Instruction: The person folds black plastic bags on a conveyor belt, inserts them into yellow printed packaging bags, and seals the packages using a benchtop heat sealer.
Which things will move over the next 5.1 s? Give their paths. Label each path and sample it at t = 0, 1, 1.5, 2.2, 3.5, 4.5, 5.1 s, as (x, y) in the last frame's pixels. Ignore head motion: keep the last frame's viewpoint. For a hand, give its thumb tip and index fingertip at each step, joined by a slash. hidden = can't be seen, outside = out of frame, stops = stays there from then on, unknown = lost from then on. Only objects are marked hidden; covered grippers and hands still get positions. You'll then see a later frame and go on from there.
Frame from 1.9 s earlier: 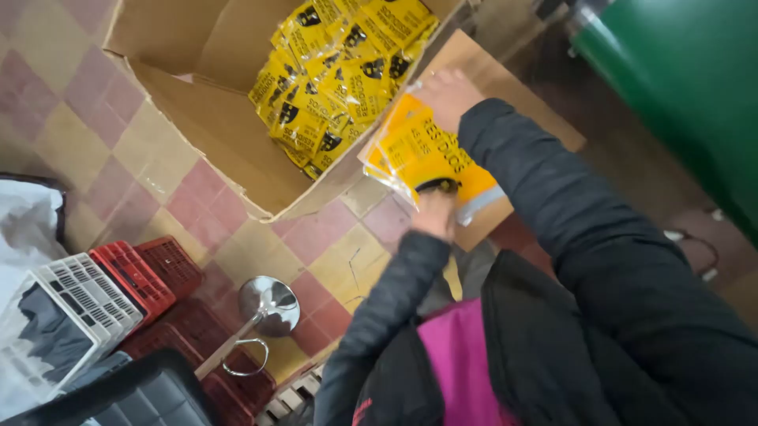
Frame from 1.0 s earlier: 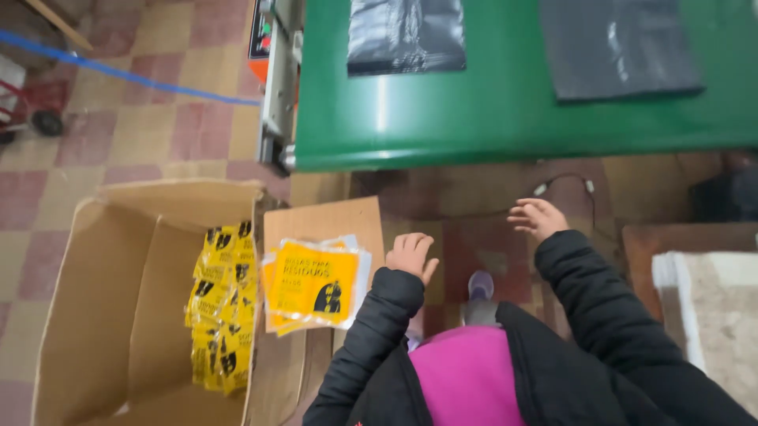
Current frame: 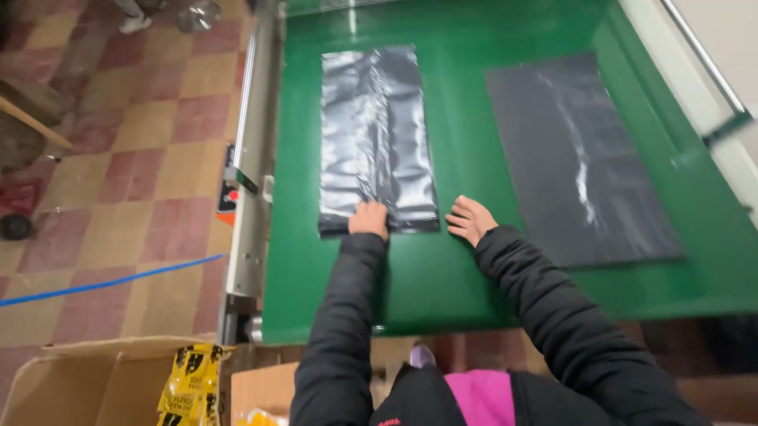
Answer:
stack of black plastic bags: (374, 140) (377, 145) (417, 182) (425, 188) (418, 213) (419, 234) (422, 228)
stack of black plastic bags: (580, 160) (580, 160) (580, 160) (580, 160) (580, 160) (560, 189) (541, 176)
left hand: (382, 220)/(382, 210) (385, 233)/(383, 226) (379, 262)/(374, 249) (373, 196)/(365, 193) (403, 240)/(385, 197) (403, 216)/(389, 210) (569, 248)/(572, 232)
right hand: (463, 197)/(456, 200) (417, 182)/(428, 178) (489, 239)/(474, 231) (440, 124)/(445, 98) (441, 194)/(453, 164) (640, 235)/(673, 227) (672, 222)/(684, 207)

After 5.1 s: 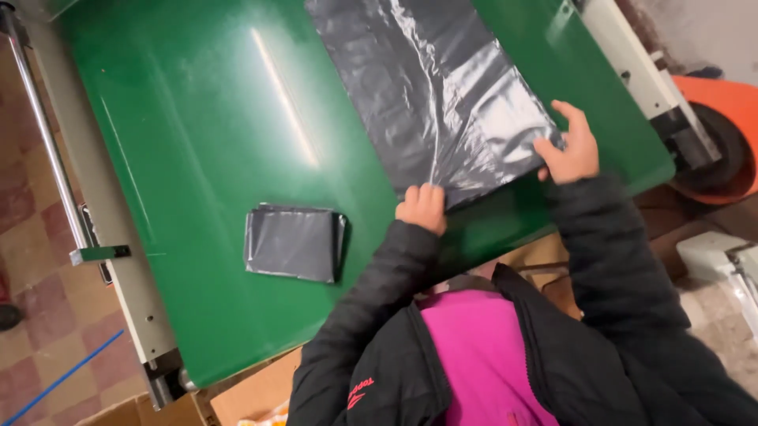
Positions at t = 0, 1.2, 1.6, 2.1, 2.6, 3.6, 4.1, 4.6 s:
stack of black plastic bags: (432, 95) (431, 117) (454, 144) (459, 146) (458, 158) (444, 172) (459, 167) (472, 163)
yellow printed packaging bag: hidden hidden hidden hidden hidden hidden outside (227, 423)
left hand: (444, 207)/(439, 192) (381, 141)/(369, 141) (366, 145)/(362, 144) (436, 156)/(416, 122) (448, 219)/(442, 216) (374, 264)/(366, 255) outside (248, 409)/(250, 406)
right hand: (538, 143)/(553, 115) (442, 15)/(441, 5) (545, 139)/(521, 129) (428, 147)/(427, 113) (456, 227)/(437, 199) (443, 175)/(442, 158) unknown

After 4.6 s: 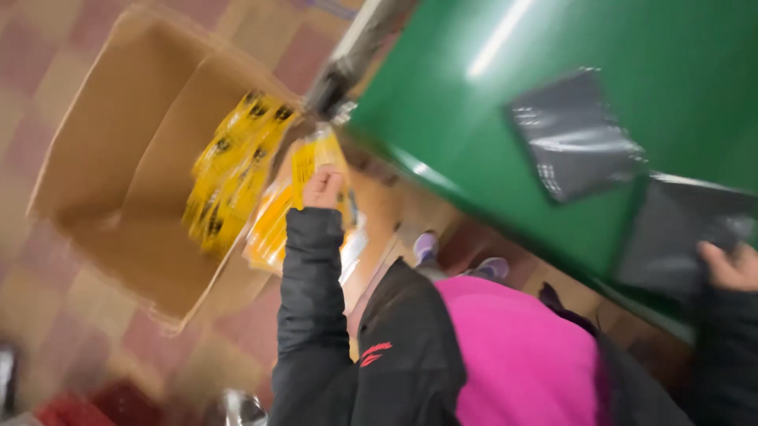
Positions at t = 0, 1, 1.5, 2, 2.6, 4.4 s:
stack of black plastic bags: (576, 134) (576, 134) (576, 134) (576, 134) (576, 134) (601, 167)
stack of black plastic bags: (681, 237) (687, 281) (640, 270) (637, 263) hidden hidden
yellow printed packaging bag: (322, 168) (710, 152) outside (708, 175) (721, 213) hidden
left hand: (346, 179)/(349, 178) (711, 226)/(711, 209) (718, 238)/(733, 228) (612, 206)/(611, 201) (633, 194)/(639, 191) (295, 235)/(297, 236)
right hand: (700, 248)/(709, 246) (711, 299)/(717, 293) (674, 262)/(686, 251) (707, 253)/(697, 262) outside (624, 168)/(629, 162)

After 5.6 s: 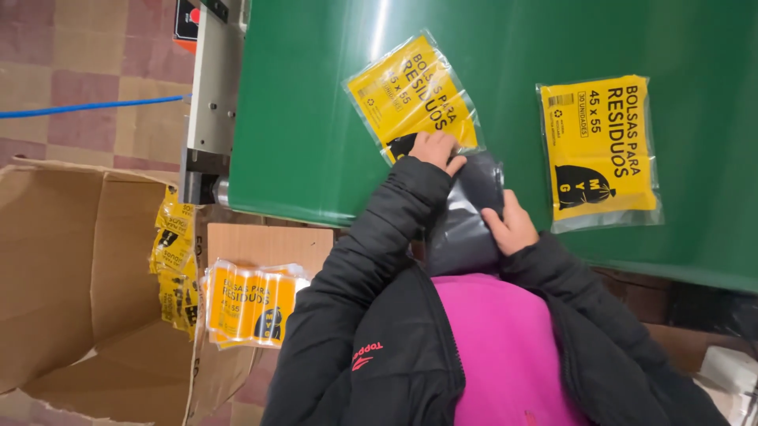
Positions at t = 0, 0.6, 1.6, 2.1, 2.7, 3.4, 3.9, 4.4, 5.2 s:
stack of black plastic bags: (464, 215) (453, 233) (518, 248) (478, 230) (465, 208) hidden hidden hidden hidden
yellow printed packaging bag: (598, 151) (598, 151) (598, 151) (598, 151) (598, 151) (598, 151) (598, 151) (610, 149) outside
yellow printed packaging bag: (415, 101) (459, 110) (472, 114) (479, 110) (459, 111) (570, 108) (586, 146) (605, 137) outside
left hand: (463, 159)/(455, 149) (463, 157)/(465, 152) (482, 177)/(481, 169) (490, 173)/(488, 167) (427, 167)/(414, 164) (469, 124)/(461, 118) (573, 175)/(568, 167) (627, 188)/(637, 131) (674, 382)/(725, 386)
right hand: (488, 211)/(498, 196) (458, 204)/(469, 188) (545, 253)/(549, 229) (499, 223)/(502, 201) (512, 146)/(515, 147) (651, 125)/(642, 140) (633, 198)/(630, 201) (629, 204)/(636, 205) outside

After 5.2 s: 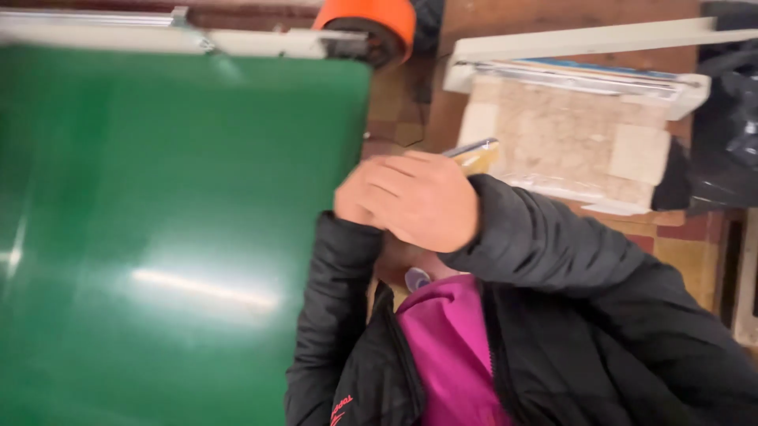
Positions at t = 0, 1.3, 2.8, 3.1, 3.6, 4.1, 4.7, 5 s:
yellow printed packaging bag: (474, 161) (525, 113) (531, 97) (525, 106) (539, 91) stops
yellow printed packaging bag: (471, 154) (591, 135) (615, 123) stops
white heat sealer arm: (580, 40) (580, 40) (575, 60) (573, 68) (580, 68) stops
left hand: (405, 200)/(395, 172) (496, 76)/(487, 85) (600, 127)/(604, 86) (548, 107)/(551, 85) (564, 111)/(545, 72) stops
right hand: (379, 211)/(368, 198) (642, 112)/(639, 108) (632, 41)/(646, 39) (627, 51)/(640, 50) (629, 54)/(643, 50) (627, 56)/(642, 51) (629, 66)/(641, 59) (630, 66)/(642, 60)

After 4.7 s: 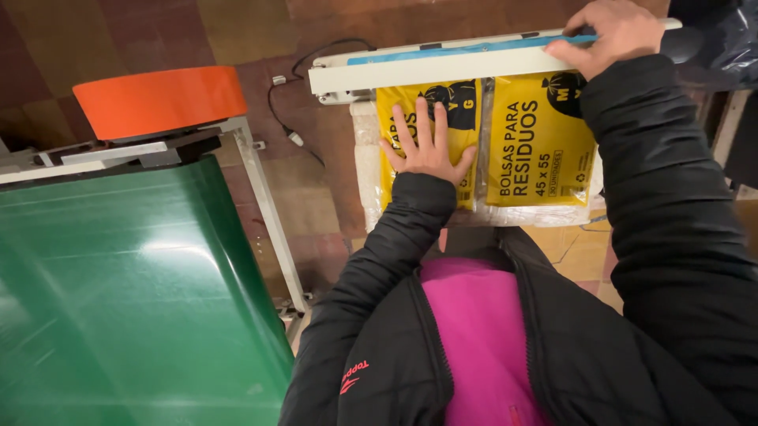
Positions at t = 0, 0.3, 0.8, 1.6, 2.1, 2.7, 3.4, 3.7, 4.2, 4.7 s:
yellow printed packaging bag: (426, 144) (429, 145) (429, 147) (424, 140) (426, 146) (374, 350) outside outside outside outside
yellow printed packaging bag: (540, 142) (540, 142) (540, 142) (540, 142) (551, 127) (427, 260) outside outside outside outside
white heat sealer arm: (491, 63) (494, 63) (493, 62) (509, 57) (473, 41) (473, 41) hidden hidden hidden hidden
left hand: (472, 147)/(438, 105) (474, 148)/(438, 106) (474, 148)/(438, 105) (438, 138)/(384, 134) (427, 160)/(403, 158) (393, 376)/(380, 383) outside outside outside outside
right hand: (562, 53)/(580, 37) (565, 52)/(582, 38) (562, 51)/(581, 39) (585, 43)/(597, 35) (587, 106)/(612, 85) (444, 251)/(419, 245) outside outside outside (378, 403)/(371, 395)

